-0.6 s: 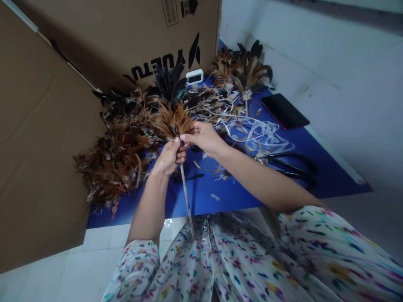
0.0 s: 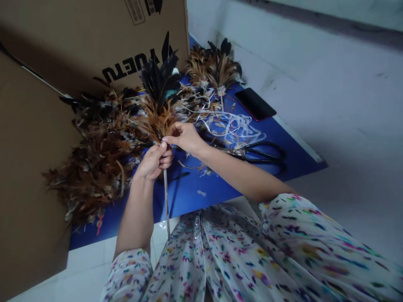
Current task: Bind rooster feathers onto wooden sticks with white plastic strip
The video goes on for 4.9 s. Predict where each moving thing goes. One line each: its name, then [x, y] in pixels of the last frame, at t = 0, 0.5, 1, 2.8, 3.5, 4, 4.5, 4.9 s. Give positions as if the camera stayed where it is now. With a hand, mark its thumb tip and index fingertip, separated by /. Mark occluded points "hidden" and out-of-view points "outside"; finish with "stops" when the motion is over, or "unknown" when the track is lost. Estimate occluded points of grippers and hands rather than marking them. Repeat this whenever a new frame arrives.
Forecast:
feather bundle on wooden stick: [161, 130] [151, 129] [139, 128] [132, 126] [133, 128] [138, 127] [141, 125] [148, 120]
white plastic strip: hidden [208, 123] [225, 67] [174, 102] [158, 69] [163, 86] [169, 107] [175, 128]
left hand: [171, 143]/[165, 152] [161, 139]/[161, 145] [152, 136]/[152, 143] [145, 135]/[147, 141] [146, 134]/[147, 142] [151, 135]/[151, 141] [155, 132]/[154, 140] [162, 125]/[161, 136]
right hand: [161, 139]/[169, 138] [205, 113]/[203, 112] [224, 74]/[225, 76] [169, 98]/[168, 100] [166, 75]/[165, 75] unknown

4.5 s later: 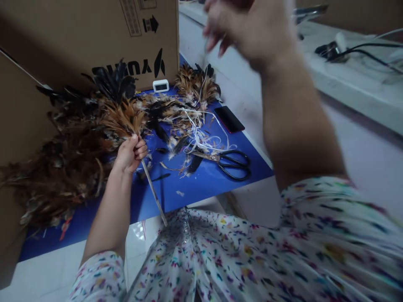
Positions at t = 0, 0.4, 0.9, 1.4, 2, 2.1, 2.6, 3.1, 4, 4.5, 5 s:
feather bundle on wooden stick: [128, 124] [136, 121] [141, 131] [147, 131] [156, 136] [157, 136] [154, 133] [157, 133] [160, 131] stops
white plastic strip: [157, 112] [160, 131] [157, 147] [159, 147] [162, 147] [163, 147] [167, 149] [167, 145] [169, 147] stops
left hand: [141, 132]/[139, 140] [148, 127]/[147, 137] [151, 133]/[152, 142] [155, 136]/[155, 146] [163, 142]/[164, 149] [163, 142]/[164, 150] [162, 140]/[164, 150] [168, 139]/[166, 149] [171, 142]/[168, 151] [172, 143]/[171, 152] [172, 144]/[173, 153]
right hand: [216, 13]/[211, 11] [163, 144]/[164, 147] [163, 155]/[165, 157] [162, 154]/[161, 149] [162, 149]/[164, 150] [163, 149]/[166, 149] [168, 147]/[172, 144] [162, 146]/[166, 142] [165, 146]/[169, 143] stops

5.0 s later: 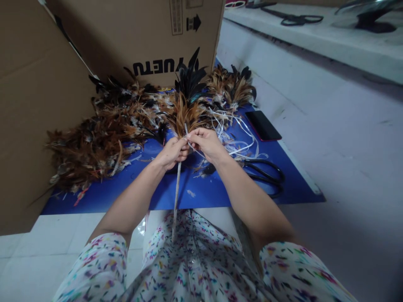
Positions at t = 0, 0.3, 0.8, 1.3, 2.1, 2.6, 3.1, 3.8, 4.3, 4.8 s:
left hand: [192, 137]/[191, 147] [190, 136]/[189, 145] [188, 136]/[189, 145] [189, 135]/[189, 144] [190, 135]/[182, 143] [191, 137]/[188, 144] [190, 136]/[188, 144] [190, 137]/[188, 143] [190, 140]/[189, 145] [190, 139]/[185, 144]
right hand: [184, 136]/[190, 137] [185, 135]/[190, 137] [188, 137]/[190, 138] [188, 140]/[190, 135] [188, 143]/[187, 140] [183, 139]/[189, 139] [188, 137]/[190, 137] [186, 135]/[190, 139] [187, 137]/[192, 140] [186, 139]/[190, 140]

